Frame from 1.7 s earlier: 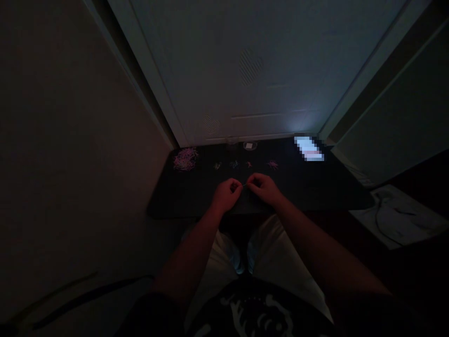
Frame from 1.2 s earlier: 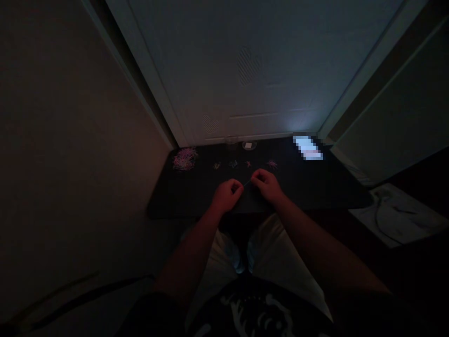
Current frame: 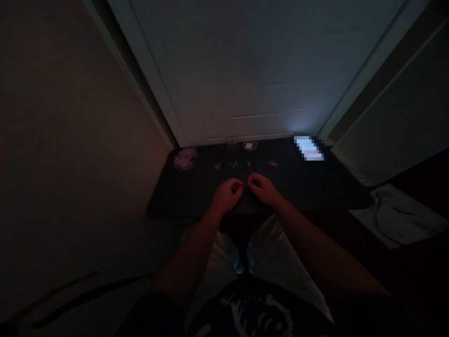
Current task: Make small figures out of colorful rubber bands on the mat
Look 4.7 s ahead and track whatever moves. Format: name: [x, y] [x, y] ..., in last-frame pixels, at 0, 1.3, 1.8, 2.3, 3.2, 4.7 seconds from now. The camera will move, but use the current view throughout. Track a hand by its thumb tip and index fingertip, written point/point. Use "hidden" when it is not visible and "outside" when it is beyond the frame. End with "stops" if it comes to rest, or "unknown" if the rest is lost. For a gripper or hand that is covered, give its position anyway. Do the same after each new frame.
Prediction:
blue rubber band: [245, 184] [234, 164] [241, 182] [243, 186] stops
left hand: [242, 189]/[243, 185] [232, 165]/[233, 165] [237, 183]/[238, 180] [240, 189]/[240, 188] stops

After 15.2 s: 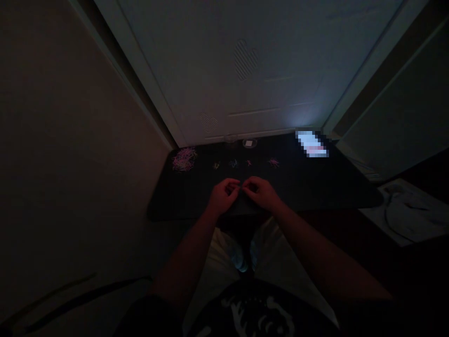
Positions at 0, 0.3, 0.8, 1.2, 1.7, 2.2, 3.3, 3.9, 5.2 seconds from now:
blue rubber band: [241, 185] [242, 185] [241, 186] [238, 185] [233, 163] hidden hidden hidden hidden
pink rubber band: hidden hidden hidden hidden hidden [172, 171] [234, 177] [243, 185] [243, 185]
left hand: [239, 190]/[239, 184] [240, 190]/[241, 186] [239, 189]/[239, 186] [236, 186]/[237, 184] [229, 164]/[231, 158] [171, 176]/[174, 173] [229, 178]/[230, 179] [241, 186]/[241, 187] [242, 189]/[241, 189]

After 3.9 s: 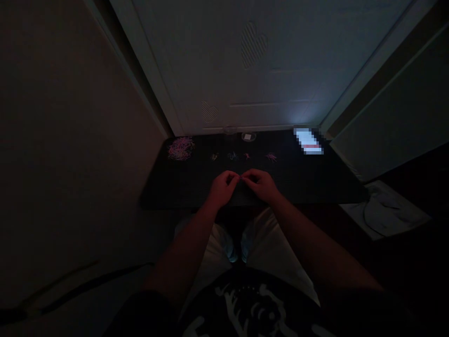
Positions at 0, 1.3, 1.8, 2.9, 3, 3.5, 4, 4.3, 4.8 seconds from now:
pink rubber band: [241, 177] [241, 178] [242, 177] [246, 167] [249, 161] [250, 154] [249, 156] stops
right hand: [243, 179]/[241, 179] [245, 180]/[243, 181] [245, 179]/[244, 180] [250, 168]/[249, 170] [253, 162]/[251, 165] [255, 156]/[254, 158] [252, 157]/[252, 160] stops

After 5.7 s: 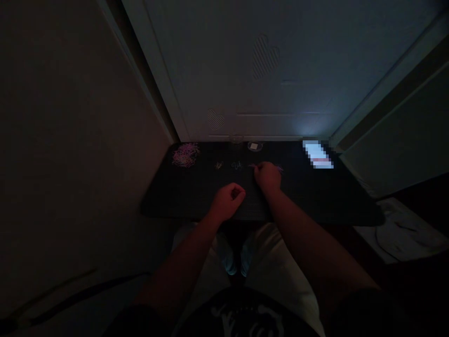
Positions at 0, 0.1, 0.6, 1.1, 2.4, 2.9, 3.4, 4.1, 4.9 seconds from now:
small colored rubber band: hidden hidden hidden hidden hidden hidden hidden [189, 153] [239, 183]
left hand: [245, 194]/[244, 194] [245, 194]/[244, 194] [245, 194]/[244, 194] [245, 194]/[244, 195] [231, 190]/[231, 190] [194, 162]/[196, 162] unknown
right hand: [256, 167]/[257, 169] [256, 166]/[257, 169] [252, 167]/[256, 169] [253, 164]/[257, 168] [257, 188]/[263, 195] [257, 185]/[263, 194] [257, 185]/[263, 193] [256, 185]/[263, 193] [243, 187]/[240, 184]

